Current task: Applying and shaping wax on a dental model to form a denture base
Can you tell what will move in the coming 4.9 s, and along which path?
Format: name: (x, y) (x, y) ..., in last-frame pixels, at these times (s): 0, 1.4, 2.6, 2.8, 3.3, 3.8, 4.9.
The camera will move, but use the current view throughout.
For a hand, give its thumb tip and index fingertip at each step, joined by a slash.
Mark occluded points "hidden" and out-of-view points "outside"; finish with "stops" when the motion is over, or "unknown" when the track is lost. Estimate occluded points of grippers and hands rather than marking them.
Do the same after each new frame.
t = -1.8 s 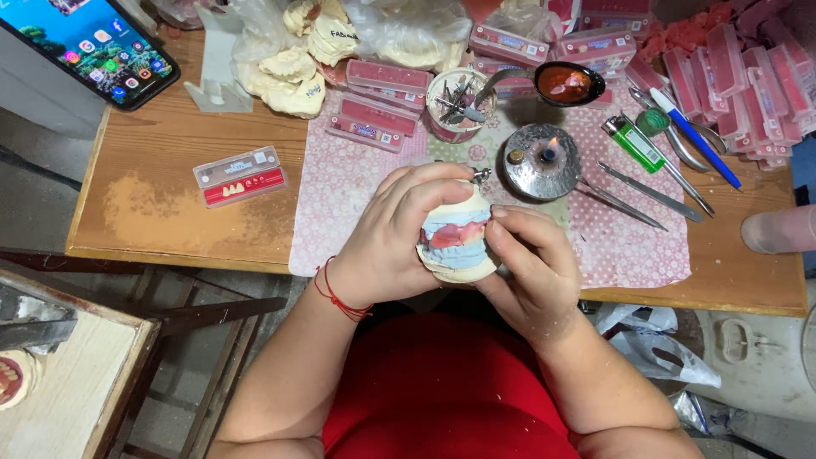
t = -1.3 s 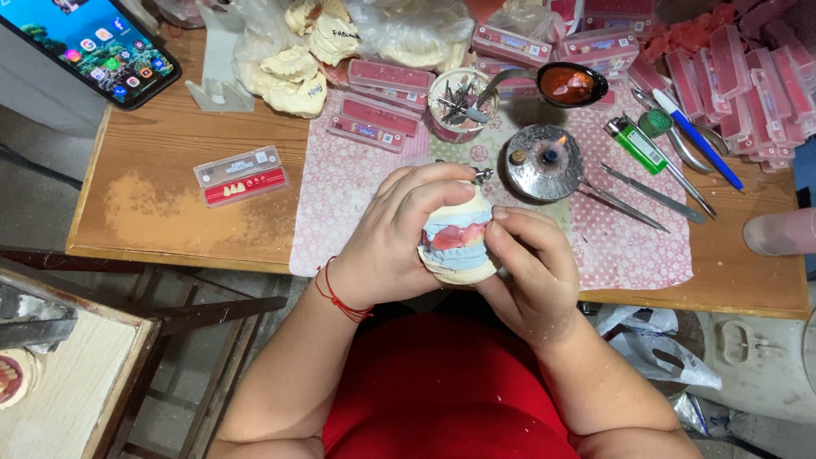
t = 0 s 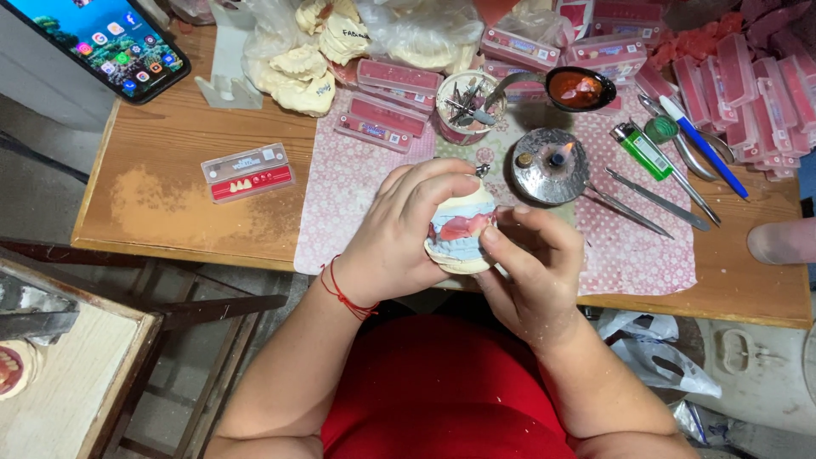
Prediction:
dental model on metal articulator: (460, 227) (465, 238) (434, 252) (429, 252) (428, 252) (431, 251) (463, 259)
left hand: (481, 242)/(470, 187) (469, 307)/(482, 188) (392, 255)/(462, 226) (392, 256)/(461, 227) (397, 262)/(461, 227) (402, 261)/(465, 227) (444, 243)/(479, 217)
right hand: (474, 255)/(491, 233) (483, 274)/(497, 257) (448, 277)/(453, 281) (446, 280)/(451, 279) (443, 282)/(454, 277) (443, 279)/(453, 277) (460, 314)/(503, 217)

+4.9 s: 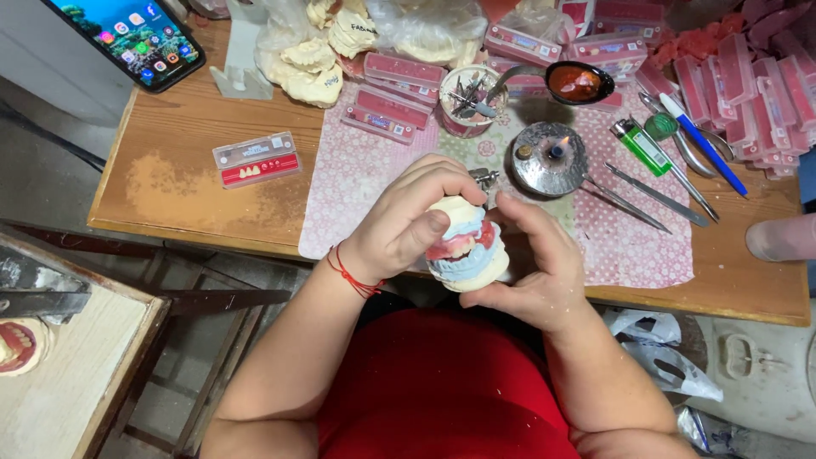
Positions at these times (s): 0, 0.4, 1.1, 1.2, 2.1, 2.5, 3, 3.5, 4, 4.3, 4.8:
dental model on metal articulator: (464, 241) (474, 229) (446, 191) (439, 186) (412, 199) (408, 186) (440, 212) (468, 252) (457, 271) stops
slim metal wax spatula: (627, 205) (627, 205) (627, 205) (627, 205) (627, 205) (666, 170) (729, 111) (684, 104) (627, 169) (591, 183) (592, 191)
left hand: (446, 219)/(480, 199) (464, 296)/(495, 181) (474, 229)/(447, 145) (466, 223)/(431, 139) (398, 220)/(396, 140) (396, 145)/(385, 107) (438, 157)/(437, 129) (489, 194)/(492, 184) (485, 219)/(503, 195) (484, 216)/(502, 195) (483, 221)/(499, 203)
right hand: (461, 297)/(505, 203) (475, 281)/(509, 188) (534, 235)/(540, 192) (543, 228)/(551, 197) (627, 203)/(632, 187) (652, 215)/(646, 213) (698, 113)/(696, 89) (694, 101)/(668, 100) (676, 170)/(640, 174) (631, 189)/(601, 189) (632, 206)/(609, 199)

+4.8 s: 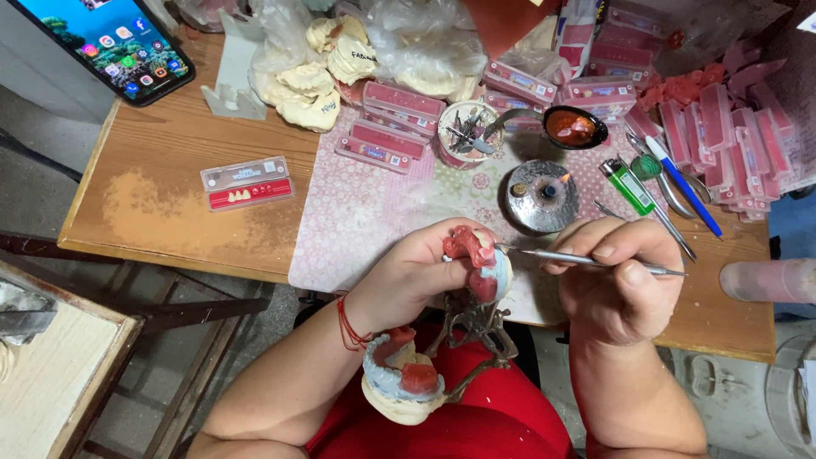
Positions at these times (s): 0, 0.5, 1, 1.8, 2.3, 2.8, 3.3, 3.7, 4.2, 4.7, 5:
dental model on metal articulator: (444, 321) (444, 323) (446, 328) (425, 302) (422, 297) (423, 301) stops
slim metal wax spatula: (588, 260) (584, 262) (559, 260) (634, 213) (628, 215) (635, 215) (565, 262) stops
left hand: (476, 270)/(491, 250) (475, 272)/(490, 246) (480, 271)/(494, 252) (455, 246)/(468, 223) (455, 244)/(466, 228) (456, 253)/(469, 238) (465, 259)/(481, 241) stops
right hand: (623, 270)/(601, 259) (629, 265)/(598, 260) (600, 256)/(575, 252) (632, 203)/(617, 194) (636, 210)/(610, 198) (643, 205)/(615, 198) (580, 266)/(555, 256) (578, 278)/(558, 265) (568, 282)/(551, 268) stops

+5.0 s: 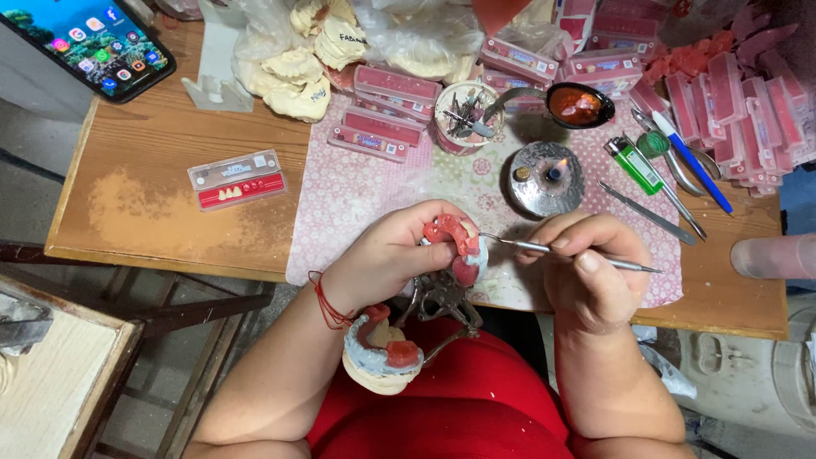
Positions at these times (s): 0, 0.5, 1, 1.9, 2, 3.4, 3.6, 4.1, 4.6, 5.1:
dental model on metal articulator: (422, 302) (422, 302) (425, 302) (403, 249) (409, 226) (438, 239) (444, 245) (453, 251) stops
slim metal wax spatula: (570, 254) (572, 257) (669, 170) (596, 197) (623, 217) stops
left hand: (463, 255)/(479, 236) (462, 256)/(478, 237) (456, 253)/(466, 229) (391, 183)/(375, 155) (376, 160)/(360, 127) (432, 202)/(396, 179) (445, 220)/(406, 193) (479, 260)/(433, 216) (483, 278)/(441, 222) (484, 277)/(438, 223)
right hand: (577, 269)/(561, 254) (580, 270)/(560, 258) (669, 164)/(661, 154) (593, 221)/(598, 216) (523, 252)/(523, 244) (503, 245)/(510, 225) (493, 243)/(503, 224) (489, 280)/(498, 268) (475, 277)/(492, 276) (475, 273)/(495, 274)

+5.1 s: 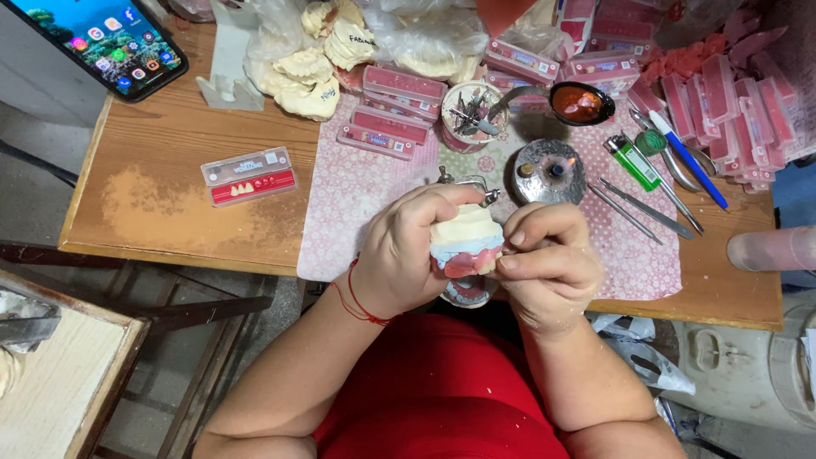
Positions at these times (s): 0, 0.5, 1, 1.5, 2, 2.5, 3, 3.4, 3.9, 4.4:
dental model on metal articulator: (467, 249) (466, 248) (467, 248) (466, 247) (466, 248) (461, 246) (438, 213) (465, 229) (476, 245) (474, 248)
left hand: (497, 267)/(452, 215) (494, 266)/(452, 214) (495, 264)/(454, 215) (493, 265)/(453, 215) (493, 266)/(452, 216) (483, 250)/(440, 207) (423, 179)/(408, 140) (448, 261)/(470, 170) (497, 287)/(495, 207) (496, 265)/(489, 218)
right hand: (486, 265)/(505, 266) (481, 264)/(507, 258) (484, 267)/(506, 262) (482, 267)/(504, 267) (483, 266)/(502, 264) (497, 264)/(551, 221) (451, 285)/(489, 197) (460, 286)/(504, 184) (477, 287)/(501, 210) (479, 281)/(510, 248)

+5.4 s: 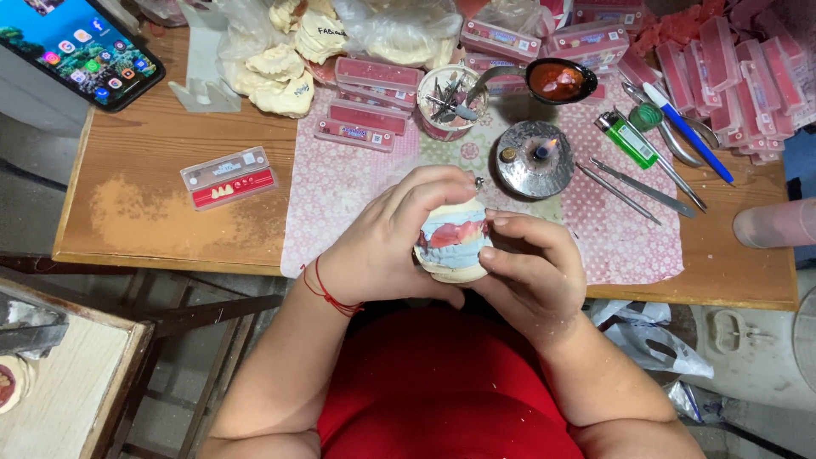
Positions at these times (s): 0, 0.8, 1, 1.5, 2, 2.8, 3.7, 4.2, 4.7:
dental model on metal articulator: (453, 236) (438, 248) stops
left hand: (466, 306)/(467, 193) (409, 226)/(449, 200) (412, 239)/(452, 208) (419, 248)/(454, 211) stops
right hand: (470, 275)/(487, 257) (462, 305)/(471, 280) (458, 278)/(461, 269) (447, 262)/(450, 269) (444, 266)/(452, 269) (454, 268)/(460, 264) (455, 267)/(457, 258) (454, 263)/(459, 256) (455, 261)/(462, 249)

